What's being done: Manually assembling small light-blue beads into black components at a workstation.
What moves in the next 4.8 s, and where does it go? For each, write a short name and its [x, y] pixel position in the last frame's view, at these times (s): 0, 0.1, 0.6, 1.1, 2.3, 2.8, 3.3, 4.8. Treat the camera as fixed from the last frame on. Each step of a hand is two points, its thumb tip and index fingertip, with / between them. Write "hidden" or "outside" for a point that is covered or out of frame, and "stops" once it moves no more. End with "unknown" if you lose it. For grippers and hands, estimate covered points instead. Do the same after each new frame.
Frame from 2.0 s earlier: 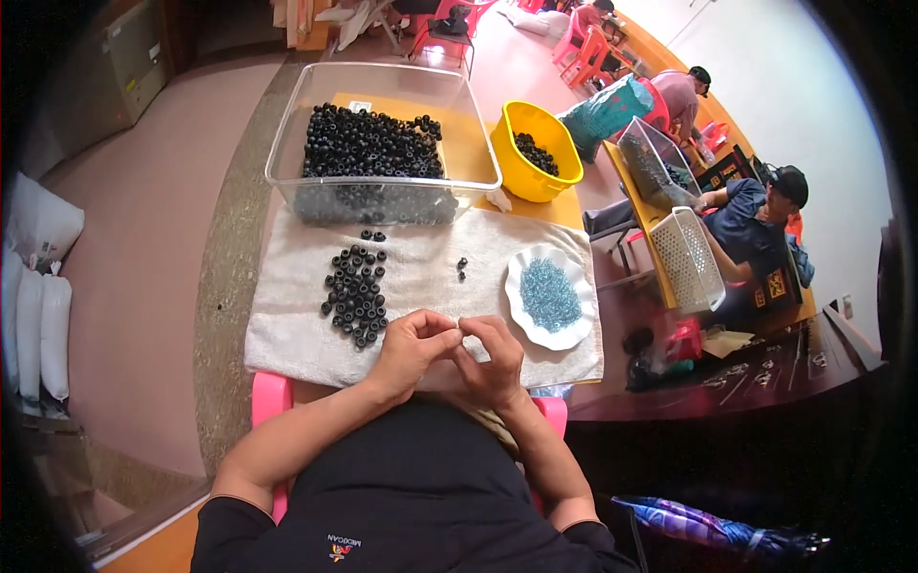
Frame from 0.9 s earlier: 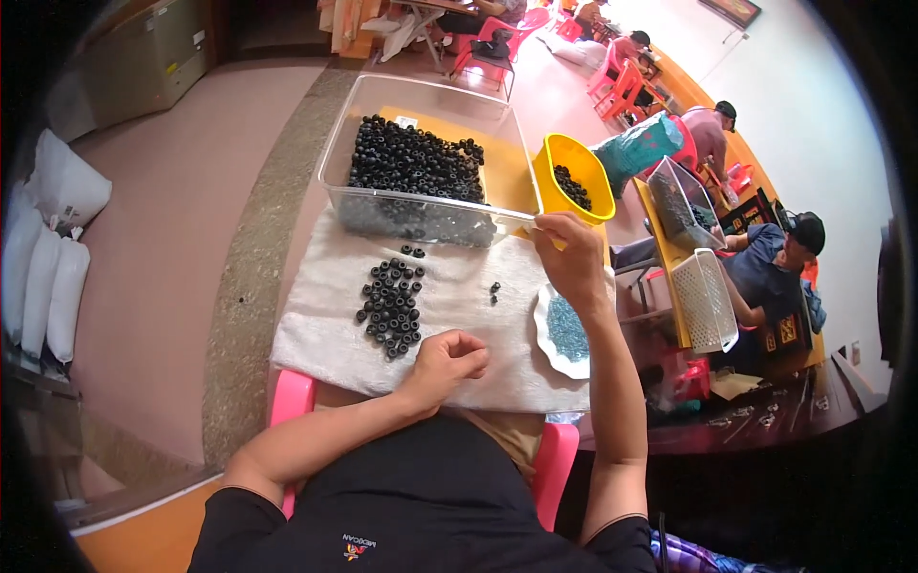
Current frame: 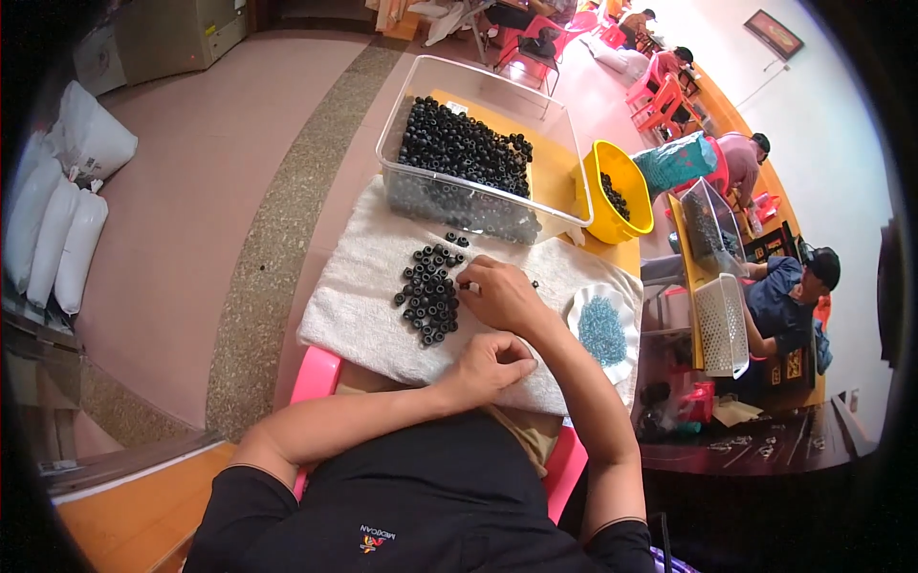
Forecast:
black ring component: [466, 286] [480, 286] [521, 344] [520, 349] [520, 351] [521, 352] [521, 353] [531, 364]
left hand: [534, 363]/[530, 364] [529, 352]/[524, 356] [518, 345]/[516, 338] [516, 347]/[514, 341] [519, 353]/[515, 348] [519, 355]/[516, 349] [519, 356]/[516, 351] [525, 366]/[527, 363]
right hand: [469, 293]/[463, 279] [485, 297]/[482, 282] [520, 355]/[527, 337] [517, 359]/[530, 345] [570, 366]/[583, 352] [571, 366]/[581, 352] [573, 368]/[578, 358] [531, 367]/[528, 365]

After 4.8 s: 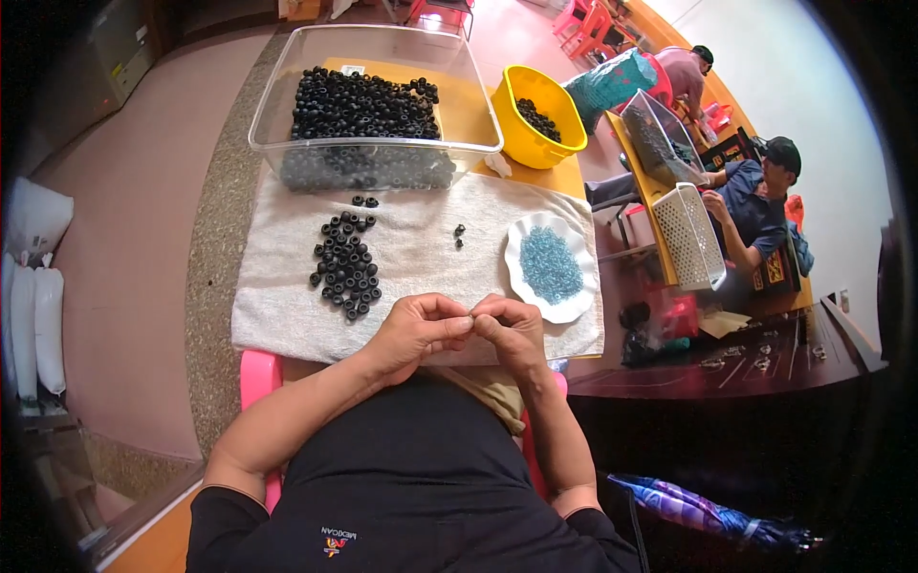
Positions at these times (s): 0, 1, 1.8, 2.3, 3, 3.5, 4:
small black insert: [459, 244] [459, 244] [459, 244] hidden hidden hidden [460, 267]
left hand: [464, 320]/[467, 316] [468, 325]/[469, 318] [457, 306]/[455, 302] stops
right hand: [474, 320]/[471, 318] [487, 312]/[475, 321] [476, 260]/[475, 251] [466, 257]/[465, 255] [464, 268]/[456, 256] [457, 264]/[454, 258] [468, 271]/[465, 264]

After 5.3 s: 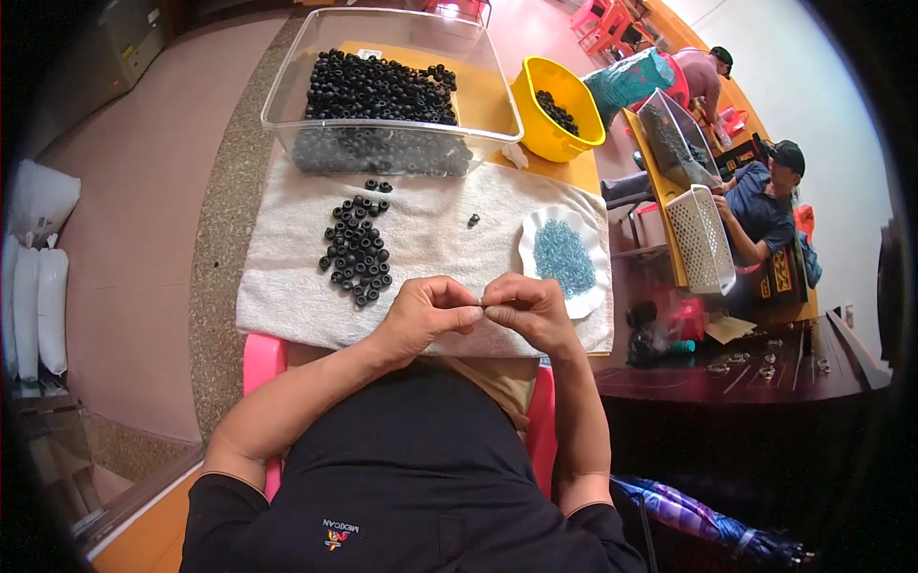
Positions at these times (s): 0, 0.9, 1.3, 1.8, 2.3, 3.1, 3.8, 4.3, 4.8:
black ring component: [384, 188] [384, 188] [384, 188] [384, 188] [384, 188] [381, 186] [377, 196] [380, 201] [397, 225]
right hand: [486, 317]/[485, 310] [477, 315]/[487, 294] [477, 312]/[480, 291] [583, 169]/[585, 153] [465, 227]/[464, 215] [403, 203]/[391, 194] [402, 198]/[394, 192] [404, 205]/[390, 202] [411, 234]/[404, 217]

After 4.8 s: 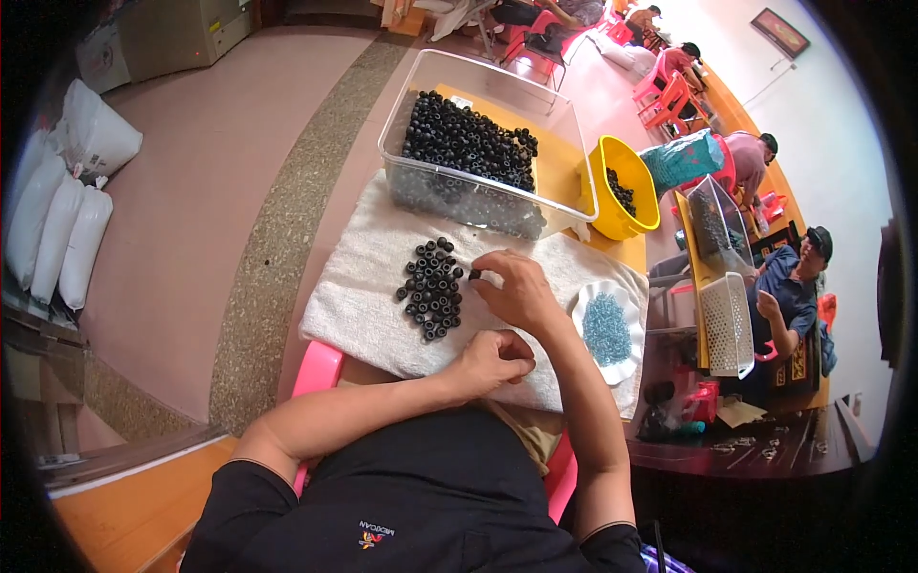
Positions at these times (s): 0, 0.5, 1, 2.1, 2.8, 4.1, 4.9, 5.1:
black ring component: [475, 274] [536, 328] [535, 351] [535, 356] [535, 350] [535, 359] hidden hidden
left hand: [532, 365]/[529, 363] [518, 333]/[522, 333] [525, 349]/[525, 342] [523, 360]/[522, 349] [522, 352]/[521, 344] [524, 356]/[523, 355] [519, 337]/[518, 336] [517, 334]/[518, 332]
right hand: [482, 284]/[478, 267] [534, 338]/[540, 323] [523, 365]/[531, 349] [521, 369]/[530, 353] [526, 364]/[531, 352] [528, 369]/[532, 363] [539, 332]/[542, 327] [546, 333]/[546, 325]

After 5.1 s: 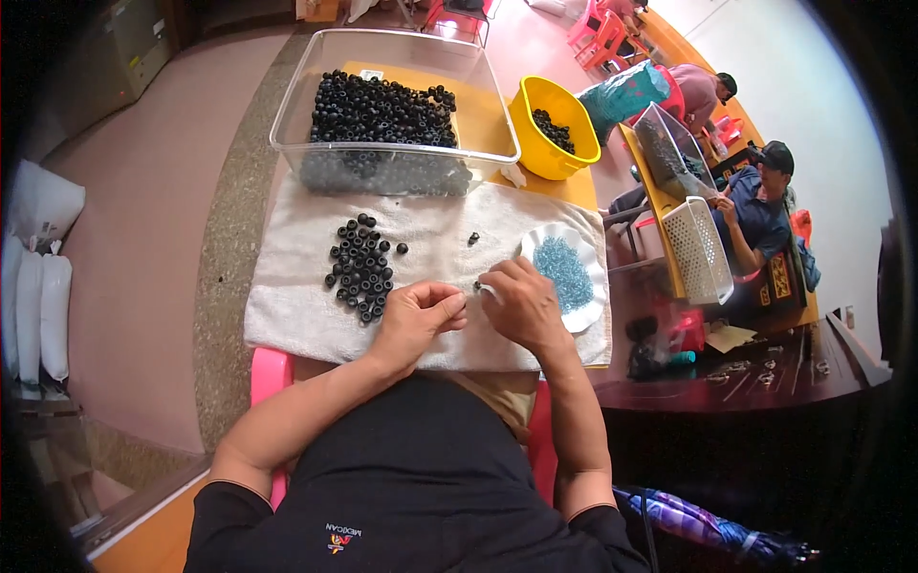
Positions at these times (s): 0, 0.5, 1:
right hand: [494, 290]/[492, 283] [553, 304]/[551, 295] [544, 293]/[541, 286]

